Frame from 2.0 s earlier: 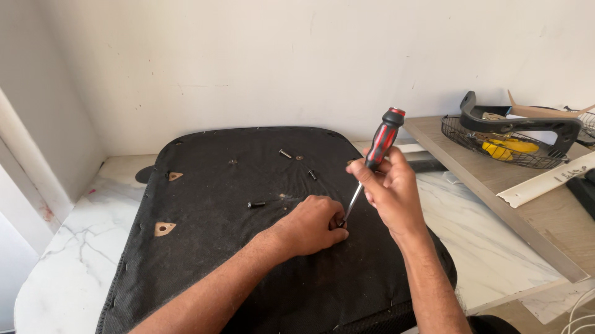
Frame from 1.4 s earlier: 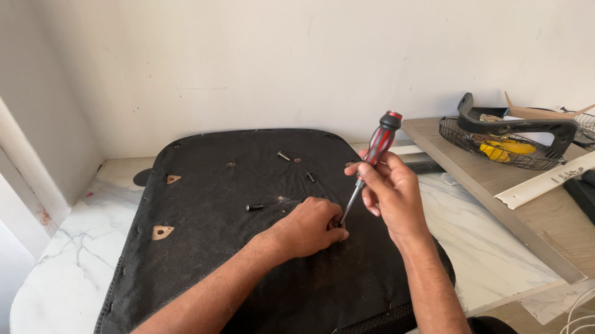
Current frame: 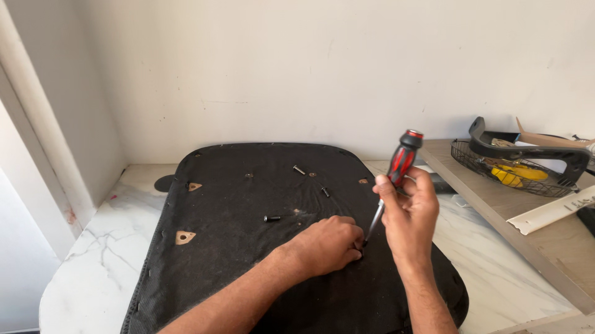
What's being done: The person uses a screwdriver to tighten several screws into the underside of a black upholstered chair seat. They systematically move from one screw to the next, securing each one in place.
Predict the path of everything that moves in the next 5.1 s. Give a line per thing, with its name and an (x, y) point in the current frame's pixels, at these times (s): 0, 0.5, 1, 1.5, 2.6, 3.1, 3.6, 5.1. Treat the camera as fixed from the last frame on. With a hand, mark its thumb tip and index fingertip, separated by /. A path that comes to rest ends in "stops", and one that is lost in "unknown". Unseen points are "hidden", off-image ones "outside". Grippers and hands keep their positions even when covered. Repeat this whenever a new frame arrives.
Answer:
red and black screwdriver: (394, 178) (401, 183) (403, 179) (408, 181) (386, 179) (378, 178) (380, 180) (390, 186)
right hand: (380, 178)/(392, 171) (388, 181)/(399, 176) (387, 179)/(397, 176) (392, 180)/(401, 175) (381, 186)/(378, 167) (363, 190)/(369, 178) (361, 191)/(377, 177) (369, 195)/(383, 176)

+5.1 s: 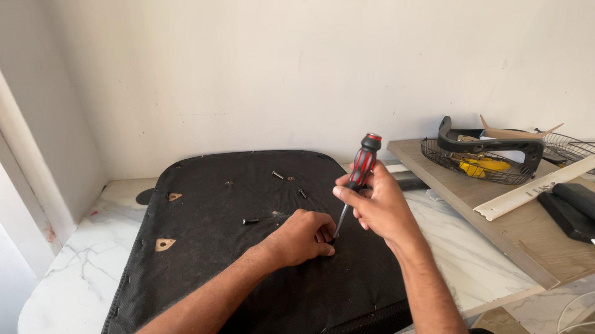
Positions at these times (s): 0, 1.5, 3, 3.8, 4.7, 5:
red and black screwdriver: (357, 180) (352, 180) (355, 176) (347, 179) (409, 177) (384, 182)
right hand: (338, 189)/(351, 171) (339, 187)/(347, 174) (341, 186)/(350, 172) (336, 192)/(351, 177) (397, 180)/(403, 169) (369, 186)/(381, 176)

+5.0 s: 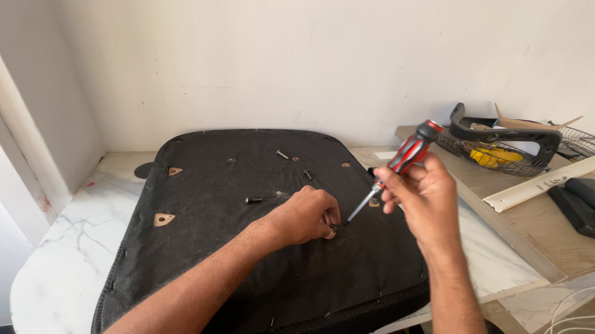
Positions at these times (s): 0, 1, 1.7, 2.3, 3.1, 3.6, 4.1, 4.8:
red and black screwdriver: (397, 167) (367, 164) (368, 165) (371, 164) (372, 165) (378, 167) (381, 169) (373, 165)
right hand: (381, 171)/(394, 161) (351, 177)/(357, 159) (351, 178)/(361, 161) (356, 176)/(372, 162) (355, 177)/(355, 159) (356, 179)/(369, 154) (363, 171)/(377, 159) (356, 183)/(359, 158)

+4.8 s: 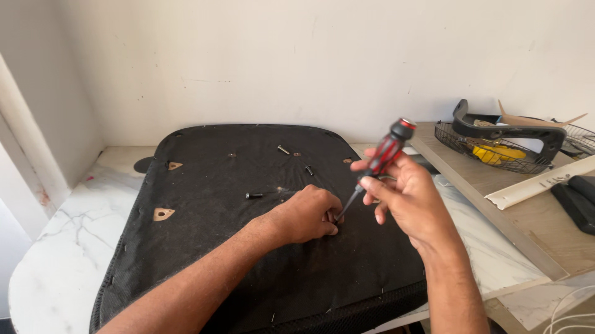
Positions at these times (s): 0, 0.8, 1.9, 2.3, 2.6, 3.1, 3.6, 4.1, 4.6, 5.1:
red and black screwdriver: (377, 163) (383, 167) (378, 165) (382, 167) (381, 167) (374, 166) (378, 165) (386, 172) (376, 167) (387, 170)
right hand: (360, 182)/(363, 156) (359, 178)/(379, 155) (362, 175)/(378, 162) (359, 179)/(375, 156) (356, 175)/(376, 150) (353, 179)/(371, 164) (361, 182)/(364, 160) (362, 178)/(379, 161) (359, 182)/(366, 167) (368, 180)/(379, 157)

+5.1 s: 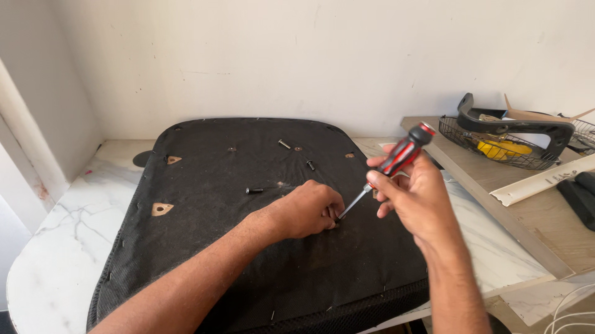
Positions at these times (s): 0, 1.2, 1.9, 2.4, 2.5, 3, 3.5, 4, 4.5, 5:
red and black screwdriver: (390, 166) (387, 165) (383, 163) (386, 166) (394, 161) (342, 175) (347, 177) (345, 176) (296, 175) (280, 172)
dark metal screw: (255, 190) (255, 190) (255, 190) (253, 191) (253, 192) (252, 193) (239, 241) stops
left hand: (330, 222)/(337, 216) (332, 222)/(338, 215) (330, 223)/(338, 216) (296, 189)/(307, 183) (279, 176)/(288, 176) (255, 197)/(245, 193) (238, 240)/(233, 234) (245, 243)/(236, 233) (234, 236)/(226, 229) (233, 240)/(226, 228)
right hand: (370, 176)/(382, 153) (372, 174)/(385, 163) (364, 175)/(378, 154) (364, 173)/(369, 163) (372, 165)/(379, 158) (346, 167)/(330, 175) (349, 168)/(335, 177) (345, 168)/(332, 177) (293, 167)/(287, 175) (267, 170)/(269, 172)

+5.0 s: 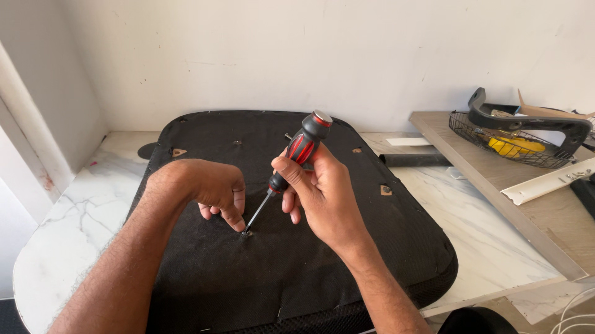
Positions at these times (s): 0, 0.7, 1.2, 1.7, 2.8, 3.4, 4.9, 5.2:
red and black screwdriver: (291, 164) (277, 158) (273, 161) (282, 162) (300, 163) (286, 162) (374, 137) (367, 143)
left hand: (241, 232)/(234, 220) (241, 232)/(233, 220) (240, 232)/(234, 216) (239, 232)/(235, 213) (241, 232)/(237, 214) (240, 233)/(235, 215) (280, 190)/(267, 179) (292, 199)/(285, 171)
right hand: (278, 162)/(280, 164) (260, 173)/(266, 142) (252, 178)/(257, 149) (263, 178)/(283, 155) (278, 175)/(295, 162) (266, 178)/(278, 160) (368, 132)/(364, 132) (354, 146)/(356, 137)

